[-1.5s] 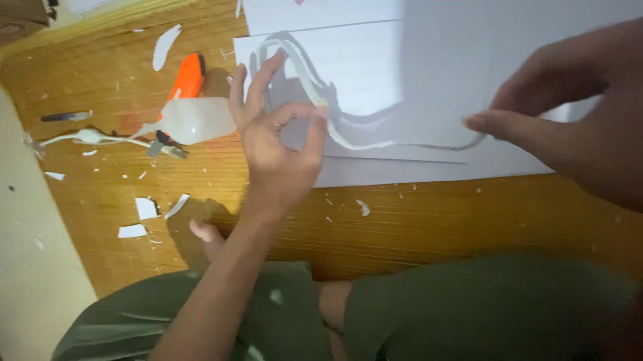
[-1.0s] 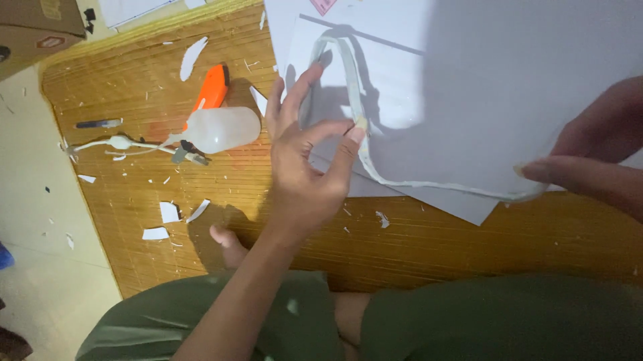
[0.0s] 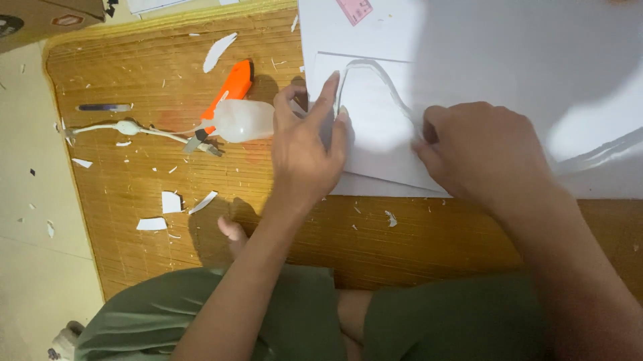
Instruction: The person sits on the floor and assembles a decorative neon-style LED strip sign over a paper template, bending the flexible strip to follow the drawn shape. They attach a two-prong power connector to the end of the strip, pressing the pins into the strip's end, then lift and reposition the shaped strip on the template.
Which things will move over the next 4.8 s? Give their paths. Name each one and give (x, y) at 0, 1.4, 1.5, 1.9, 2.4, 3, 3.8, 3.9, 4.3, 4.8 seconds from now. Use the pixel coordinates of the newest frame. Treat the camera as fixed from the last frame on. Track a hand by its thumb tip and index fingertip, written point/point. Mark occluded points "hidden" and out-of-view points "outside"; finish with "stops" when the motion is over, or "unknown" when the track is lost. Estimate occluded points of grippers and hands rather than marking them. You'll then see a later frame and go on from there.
white flexible LED strip with two-prong connector: (407, 115) (424, 134) (425, 131) (416, 70) (392, 86) (456, 86) (527, 32) (529, 28) outside (523, 141)
rectangular white foam board: (402, 125) (450, 93) (451, 92) (453, 61) (457, 54) (347, 8) (355, 5) (359, 6) (393, 76) (390, 78)
left hand: (341, 118)/(336, 78) (320, 101)/(345, 108) (323, 104)/(334, 130) (331, 111)/(335, 150) (304, 94)/(312, 147) (198, 75)/(255, 66) (174, 81)/(224, 41) (185, 81)/(231, 41) (244, 89)/(283, 91) (294, 90)/(303, 96)
right hand: (424, 145)/(446, 148) (462, 187)/(490, 199) (459, 176)/(478, 180) (432, 97)/(449, 97) (406, 137)/(426, 144) (478, 157)/(491, 160) (538, 100)/(543, 112) (540, 94)/(545, 108) (525, 73)/(535, 77) (502, 72)/(518, 82)

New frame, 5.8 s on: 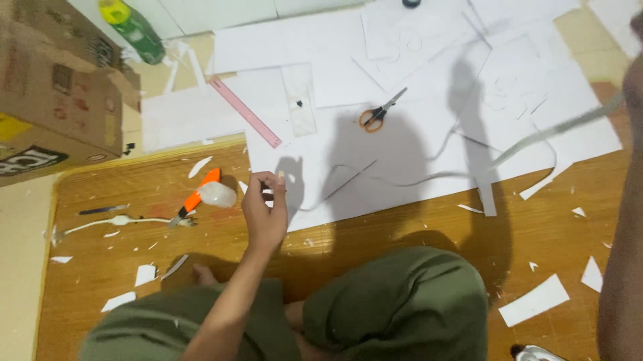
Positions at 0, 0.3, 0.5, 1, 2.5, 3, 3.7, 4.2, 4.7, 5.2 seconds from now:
white flexible LED strip with two-prong connector: (492, 165) (472, 201) (462, 219) outside outside outside outside outside (267, 338) (283, 272)
left hand: (278, 177)/(277, 181) (237, 209)/(223, 171) (170, 270)/(179, 188) outside outside outside outside outside outside (232, 253)/(253, 256)
right hand: (632, 24)/(606, 28) (384, 82)/(399, 87) (343, 209)/(331, 212) (271, 328)/(257, 323) outside outside outside outside outside (326, 264)/(307, 275)

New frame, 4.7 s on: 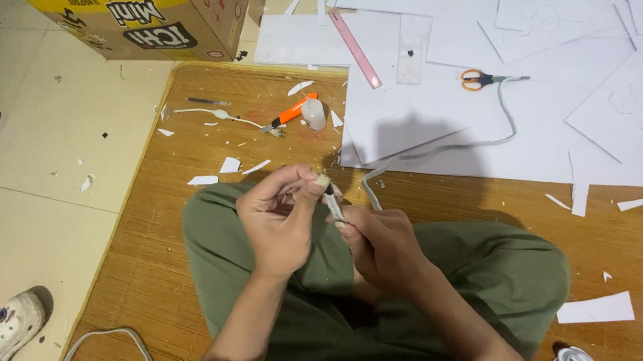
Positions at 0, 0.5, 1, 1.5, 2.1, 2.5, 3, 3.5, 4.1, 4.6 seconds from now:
white flexible LED strip with two-prong connector: (402, 158) (387, 160) (412, 165) (408, 163) (392, 167) (385, 178) (369, 189) (331, 203) (328, 203) (325, 213)
rectangular white foam board: (402, 128) (402, 128) (436, 114) (428, 83) (380, 61) (165, 77) (142, 229) (138, 234) stops
left hand: (321, 178)/(317, 176) (335, 147)/(349, 157) (382, 144)/(378, 154) (370, 127)/(370, 132) (283, 133)/(299, 126) (121, 151)/(137, 141) (154, 267)/(147, 284) (210, 249)/(238, 235) (43, 233)/(67, 217) outside
right hand: (351, 225)/(332, 220) (430, 160)/(407, 169) (570, 149)/(552, 151) (563, 146)/(544, 147) (548, 144)/(533, 143) (523, 150)/(512, 150) (446, 137)/(438, 140) (393, 153)/(382, 169) (401, 177)/(385, 191) (261, 229)/(257, 241)

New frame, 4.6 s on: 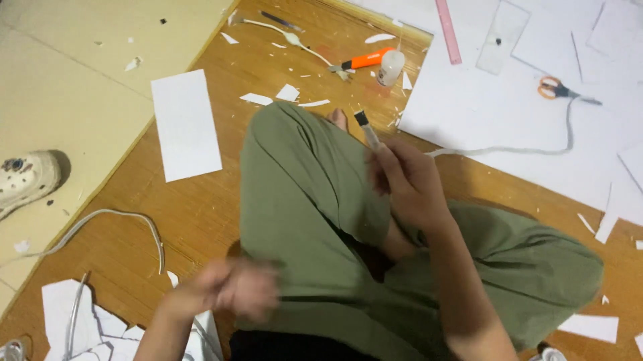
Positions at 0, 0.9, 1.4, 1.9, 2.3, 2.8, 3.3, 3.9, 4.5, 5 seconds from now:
white flexible LED strip with two-prong connector: (462, 151) (469, 145) (573, 6) (568, 18) (592, 14) (523, 16) (525, 13) (583, 30) (583, 36) (560, 48)
left hand: (230, 296)/(268, 271) (477, 17)/(482, 28) outside (576, 4)/(583, 3) (572, 31)/(605, 1) (560, 44)/(590, 4) (559, 45)/outside (577, 34)/(605, 13) (568, 47)/(593, 47) (559, 47)/(563, 54)
right hand: (382, 150)/(368, 161) (467, 127)/(472, 113) (605, 18)/(603, 3) (578, 11)/outside (600, 1)/outside (582, 12)/(584, 14) (585, 8)/(591, 2) (590, 25)/(598, 16) (623, 11)/(608, 13) (601, 17)/(589, 19)

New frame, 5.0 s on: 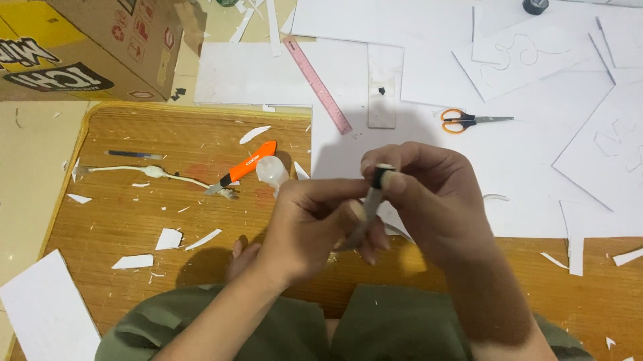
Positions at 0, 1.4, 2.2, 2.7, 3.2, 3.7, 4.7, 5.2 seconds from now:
white flexible LED strip with two-prong connector: (368, 213) (380, 268) (349, 281) outside hidden hidden hidden hidden
left hand: (367, 207)/(385, 193) (353, 183)/(365, 167) (321, 199)/(328, 195) unknown
right hand: (388, 182)/(380, 179) (366, 171)/(383, 169) (383, 245)/(395, 242) outside unknown

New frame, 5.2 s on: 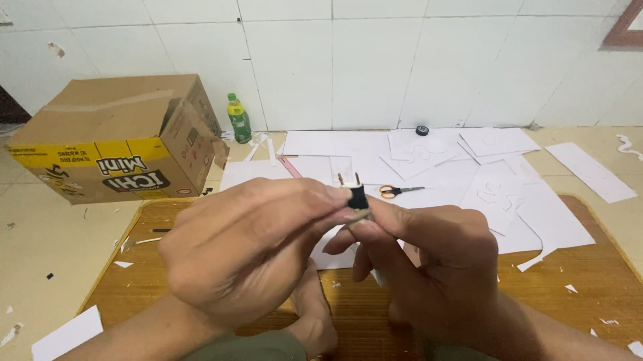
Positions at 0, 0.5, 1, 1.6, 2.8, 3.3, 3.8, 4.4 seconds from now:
white flexible LED strip with two-prong connector: (372, 256) (371, 272) (363, 266) (351, 214) (344, 202) (355, 187) (355, 183) (352, 183)
left hand: (337, 215)/(333, 204) (347, 219)/(338, 196) (338, 189)/(336, 179) (340, 192)/(338, 194) (340, 172)/(338, 178) (355, 192)/(342, 171) (356, 184)/(343, 169) (349, 172)/(347, 161)
right hand: (361, 239)/(355, 217) (358, 235)/(350, 221) (350, 226)/(347, 212) (346, 230)/(345, 229) (350, 214)/(346, 202) (359, 218)/(350, 209) (356, 212)/(356, 218) (358, 189)/(355, 166)

